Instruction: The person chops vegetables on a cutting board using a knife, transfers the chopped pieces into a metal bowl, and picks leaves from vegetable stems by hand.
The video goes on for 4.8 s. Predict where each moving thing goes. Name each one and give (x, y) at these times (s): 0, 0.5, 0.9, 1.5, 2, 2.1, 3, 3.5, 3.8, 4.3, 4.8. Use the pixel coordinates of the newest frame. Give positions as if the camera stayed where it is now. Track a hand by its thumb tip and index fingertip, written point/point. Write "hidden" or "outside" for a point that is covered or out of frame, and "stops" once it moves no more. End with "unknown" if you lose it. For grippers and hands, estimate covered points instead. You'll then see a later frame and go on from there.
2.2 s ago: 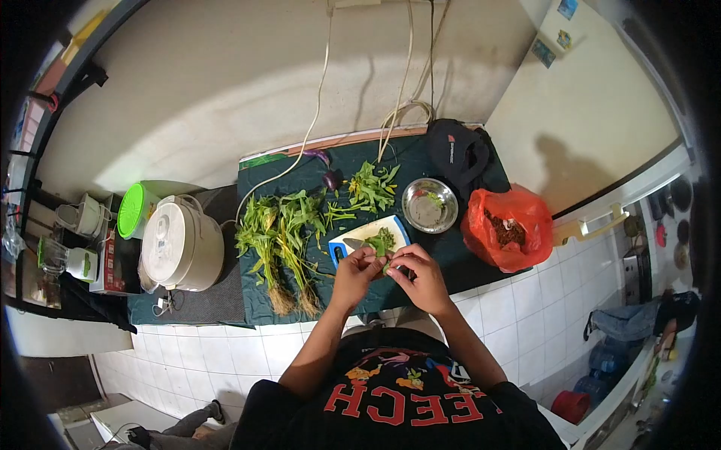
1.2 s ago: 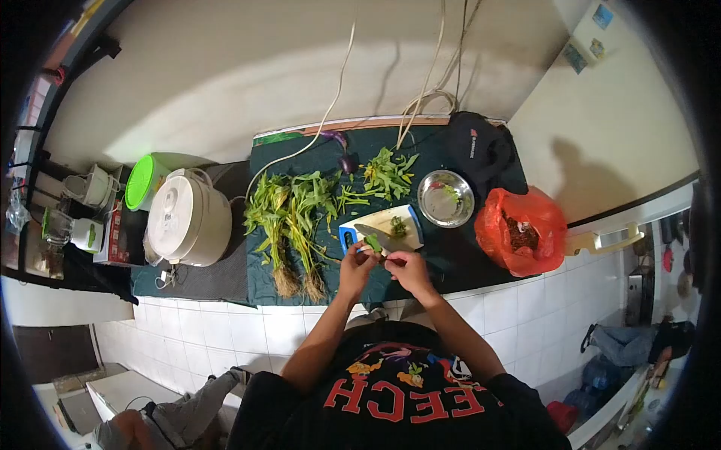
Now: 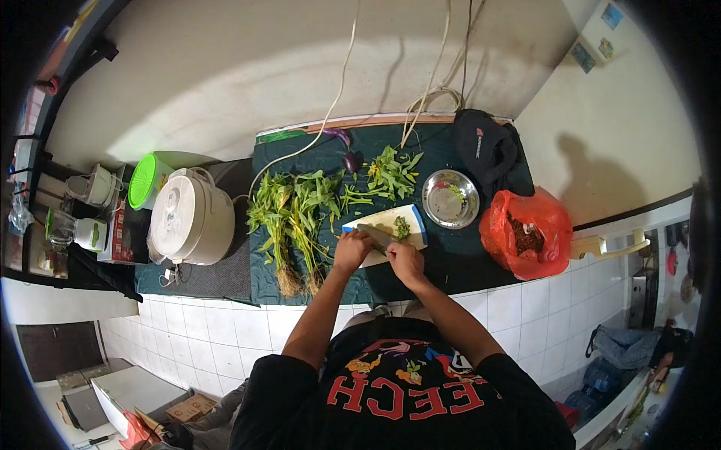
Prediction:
kitchen knife: (383, 236) (383, 236) (383, 236) (383, 236) (383, 236) (383, 236) (389, 242) (392, 243) (405, 238) stops
small bunch of green leaves: (376, 246) (380, 248) (379, 249) (381, 250) (378, 249) (377, 249) (372, 249) (377, 248) (381, 244) (383, 242) (392, 237)
left hand: (370, 247)/(373, 243) (369, 255)/(373, 247) (377, 248)/(374, 244) (375, 249)/(377, 245) (374, 253)/(378, 244) (375, 253)/(379, 244) (372, 260)/(380, 253) (374, 261)/(386, 252) (376, 261)/(386, 252) (381, 256)/(386, 248) (390, 247)/(391, 241)
right hand: (390, 253)/(391, 250) (392, 256)/(392, 253) (391, 250)/(394, 252) (391, 252)/(393, 251) (389, 255)/(390, 251) (387, 255)/(389, 250) (398, 269)/(391, 254) (418, 268)/(418, 250) (412, 264)/(416, 250) (413, 265)/(419, 262) (412, 270)/(416, 270)

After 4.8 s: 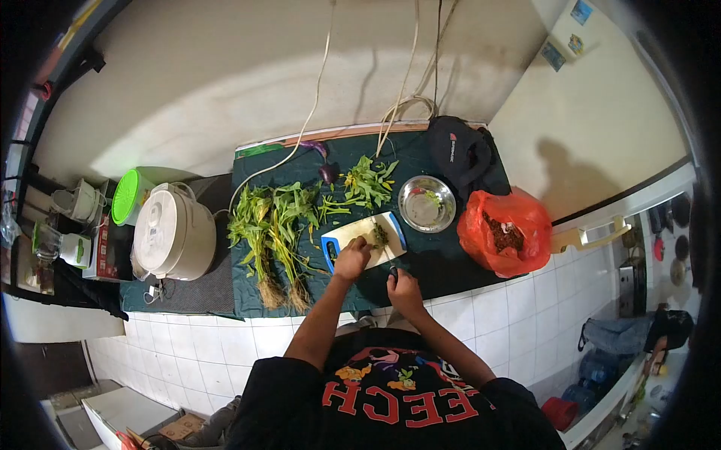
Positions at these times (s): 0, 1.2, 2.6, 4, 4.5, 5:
kitchen knife: (384, 244) (379, 241) (372, 231) (371, 243) (368, 238) (364, 231)
right hand: (392, 275)/(397, 275) (384, 271)/(392, 267) (380, 262)/(387, 260) (382, 272)/(385, 271) (379, 269)/(384, 268) (379, 262)/(384, 259)

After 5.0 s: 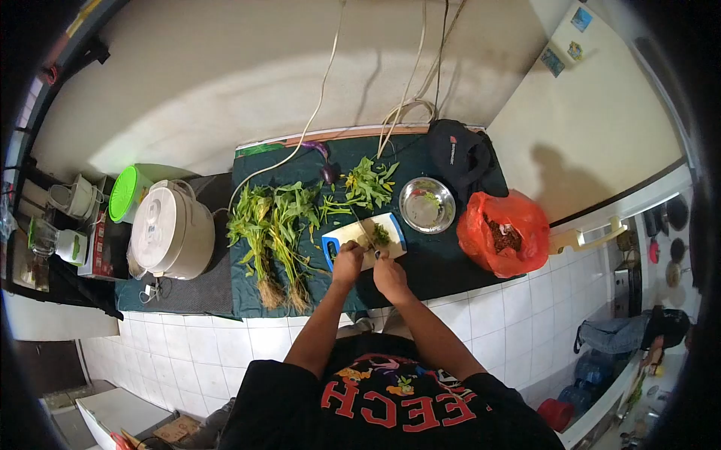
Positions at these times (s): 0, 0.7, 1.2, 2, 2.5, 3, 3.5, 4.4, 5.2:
kitchen knife: (365, 231) (367, 241) (366, 237) (361, 236) (365, 244) (388, 241) (382, 258) (378, 242) (372, 234)
left hand: (362, 253)/(365, 249) (361, 252)/(362, 249) (361, 252)/(360, 249) (355, 258)/(358, 254) (356, 258)/(355, 253) (358, 218)/(365, 211) (351, 235)/(353, 232) (372, 250)/(370, 246) (368, 249)/(366, 246)
right hand: (380, 262)/(385, 260) (380, 271)/(384, 269) (377, 262)/(381, 261) (374, 263)/(378, 261) (378, 269)/(386, 267) (398, 274)/(408, 275) (394, 288)/(403, 287) (389, 269)/(397, 268) (384, 263)/(391, 259)

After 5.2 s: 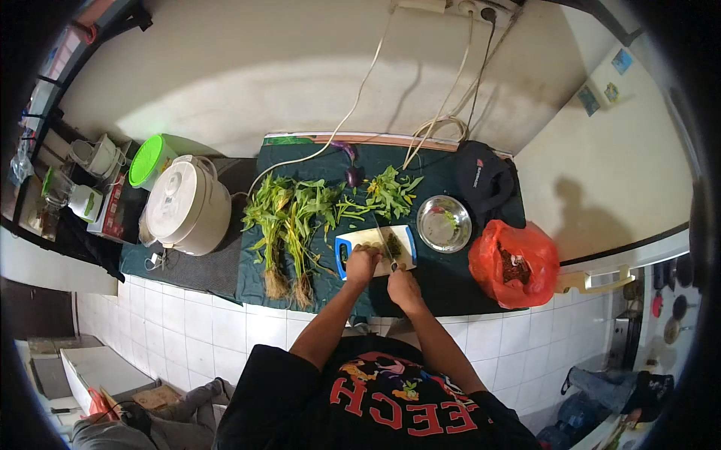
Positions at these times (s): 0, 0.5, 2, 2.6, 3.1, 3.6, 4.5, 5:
left hand: (379, 257)/(378, 254) (376, 262)/(380, 257) (375, 259)/(373, 255) (373, 262)/(375, 259) (372, 261)/(373, 257) (373, 259)/(373, 255) (367, 264)/(372, 259) (366, 265)/(367, 261)
right hand: (392, 274)/(400, 271) (393, 274)/(399, 272) (393, 274)/(398, 272) (392, 287)/(396, 285) (386, 279)/(394, 277) stops

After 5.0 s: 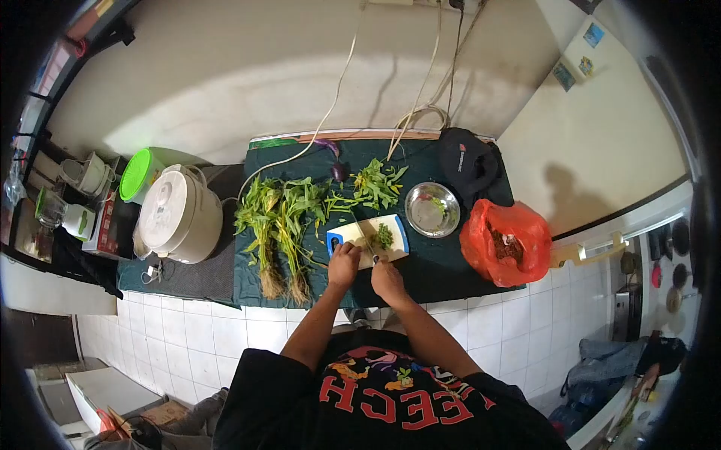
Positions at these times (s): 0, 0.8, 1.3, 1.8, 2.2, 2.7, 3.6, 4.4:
kitchen knife: (365, 235) (361, 237) (361, 244) (359, 239) (356, 236) (357, 245) (350, 240) (350, 244)
left hand: (358, 256)/(359, 252) (351, 256)/(352, 251) (352, 258)/(350, 256) (348, 262)/(350, 257) (346, 258)/(349, 255) (345, 255)/(346, 251) (346, 254)/(340, 249) (344, 251)/(338, 248)
right hand: (379, 266)/(384, 264) (373, 266)/(379, 264) (375, 273)/(379, 270) (370, 265)/(376, 265) (366, 264)/(373, 263) (367, 273)/(372, 270) stops

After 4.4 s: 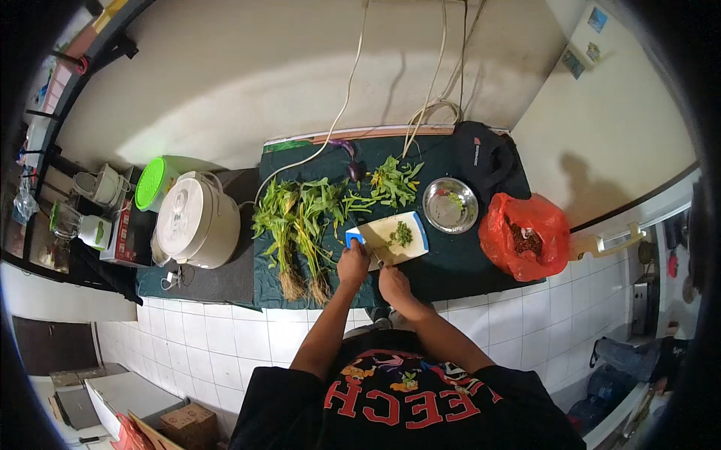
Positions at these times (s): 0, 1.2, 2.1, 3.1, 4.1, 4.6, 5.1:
kitchen knife: (370, 243) (388, 238) (388, 239) (387, 236) (425, 224) (425, 213) (424, 214)
white and blue cutting board: (386, 240) (386, 240) (386, 240) (386, 240) (385, 243) (369, 236) (416, 216)
small bunch of green leaves: (371, 253) (384, 244) (388, 246) (391, 243) hidden hidden hidden
left hand: (363, 250)/(357, 247) (384, 246)/(377, 244) (385, 248)/(379, 246) (391, 245)/(385, 243) (356, 251)/(348, 245) (337, 245)/(338, 245) (386, 223)/(386, 222)
right hand: (384, 269)/(390, 268) (393, 269)/(400, 269) (398, 266)/(404, 263) (405, 264)/(409, 260) (449, 255)/(455, 244) (443, 239)/(450, 233) (446, 246)/(449, 244)

